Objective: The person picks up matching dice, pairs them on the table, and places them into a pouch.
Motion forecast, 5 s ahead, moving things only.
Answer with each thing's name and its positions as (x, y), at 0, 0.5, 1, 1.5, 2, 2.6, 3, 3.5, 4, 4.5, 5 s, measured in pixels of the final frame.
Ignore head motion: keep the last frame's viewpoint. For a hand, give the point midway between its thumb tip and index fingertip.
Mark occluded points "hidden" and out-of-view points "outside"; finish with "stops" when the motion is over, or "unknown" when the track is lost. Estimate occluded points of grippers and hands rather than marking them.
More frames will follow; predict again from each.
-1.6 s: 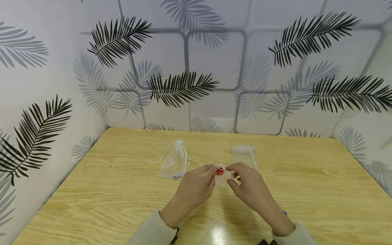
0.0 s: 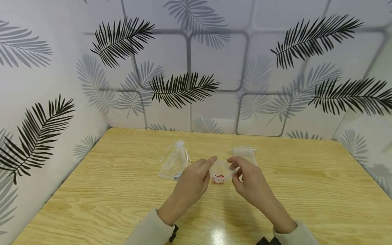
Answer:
red die: (221, 179) (220, 176) (221, 177) (220, 177) (218, 177) (222, 187) (219, 180) (213, 185) (213, 180) stops
red die: (216, 178) (214, 176) (215, 177) (214, 177) (212, 177) (216, 188) (213, 180) (207, 184) (207, 180) stops
sheer white drawstring pouch: (220, 172) (217, 172) (220, 172) (219, 173) (212, 171) (217, 175) (217, 173) (211, 173) (212, 166) stops
left hand: (212, 162) (208, 161) (207, 165) (202, 162) (196, 159) (189, 156) (183, 154) (180, 151) (185, 147) (191, 154) (192, 161)
right hand: (229, 165) (230, 167) (232, 166) (238, 165) (238, 161) (246, 159) (251, 159) (244, 156) (239, 150) (231, 155) (228, 158)

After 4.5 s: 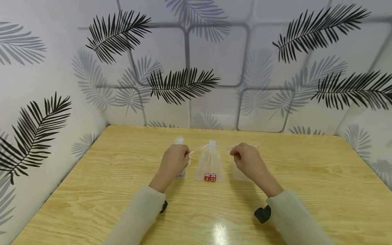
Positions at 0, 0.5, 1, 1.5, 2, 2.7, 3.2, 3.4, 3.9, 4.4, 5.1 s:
blue die: (286, 214) (286, 214) (286, 214) (286, 214) (286, 214) (286, 214) (286, 213) (286, 213) (285, 212) (268, 206) (233, 212)
left hand: (190, 152) (192, 159) (193, 158) (197, 155) (209, 156) (233, 173) (234, 183) (234, 184) (233, 182) stops
right hand: (231, 153) (228, 155) (235, 158) (245, 160) (258, 169) (272, 189) (275, 202) (277, 206) (278, 207) (262, 201) (231, 207)

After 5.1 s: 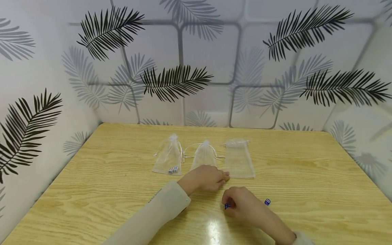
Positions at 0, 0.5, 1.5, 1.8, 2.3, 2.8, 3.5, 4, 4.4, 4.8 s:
blue die: (267, 202) (267, 202) hidden hidden (266, 202) (246, 201) (231, 210) stops
right hand: (224, 201) (222, 204) (258, 192) (260, 195) (261, 199) (243, 198) (229, 203) (230, 203) (234, 198) (237, 194)

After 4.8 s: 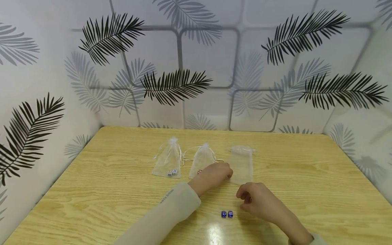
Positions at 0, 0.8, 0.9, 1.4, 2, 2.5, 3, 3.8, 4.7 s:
sheer white drawstring pouch: (241, 165) (240, 165) (240, 165) (238, 165) (235, 172) (235, 176) (237, 175) (230, 176) (223, 163)
left hand: (226, 174) (226, 167) (227, 167) (223, 171) (219, 172) (222, 171) (219, 172) (216, 176) (209, 148)
right hand: (237, 197) (236, 198) (236, 199) (240, 193) (244, 176) (246, 162) (245, 158) (239, 153) (237, 151)

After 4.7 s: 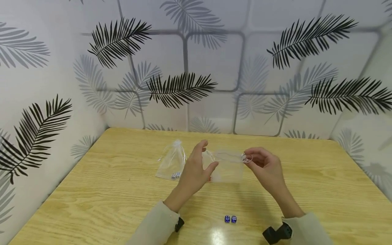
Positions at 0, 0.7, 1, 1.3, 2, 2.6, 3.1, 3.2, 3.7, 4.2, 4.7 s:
left hand: (214, 151) (215, 159) (216, 160) (219, 162) (225, 159) (229, 164) (221, 161) (221, 161) (221, 163) stops
right hand: (241, 154) (244, 155) (240, 156) (236, 160) (234, 161) (231, 163) (230, 163) (230, 164) (233, 169) (236, 185) (231, 203)

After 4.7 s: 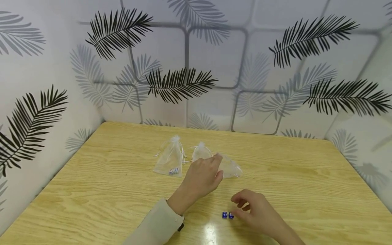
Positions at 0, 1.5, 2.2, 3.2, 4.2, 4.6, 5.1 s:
blue die: (231, 216) (234, 206) (236, 176) (231, 166) stops
right hand: (229, 199) (231, 201) (234, 173) (232, 169) (234, 180) (227, 197) (223, 205)

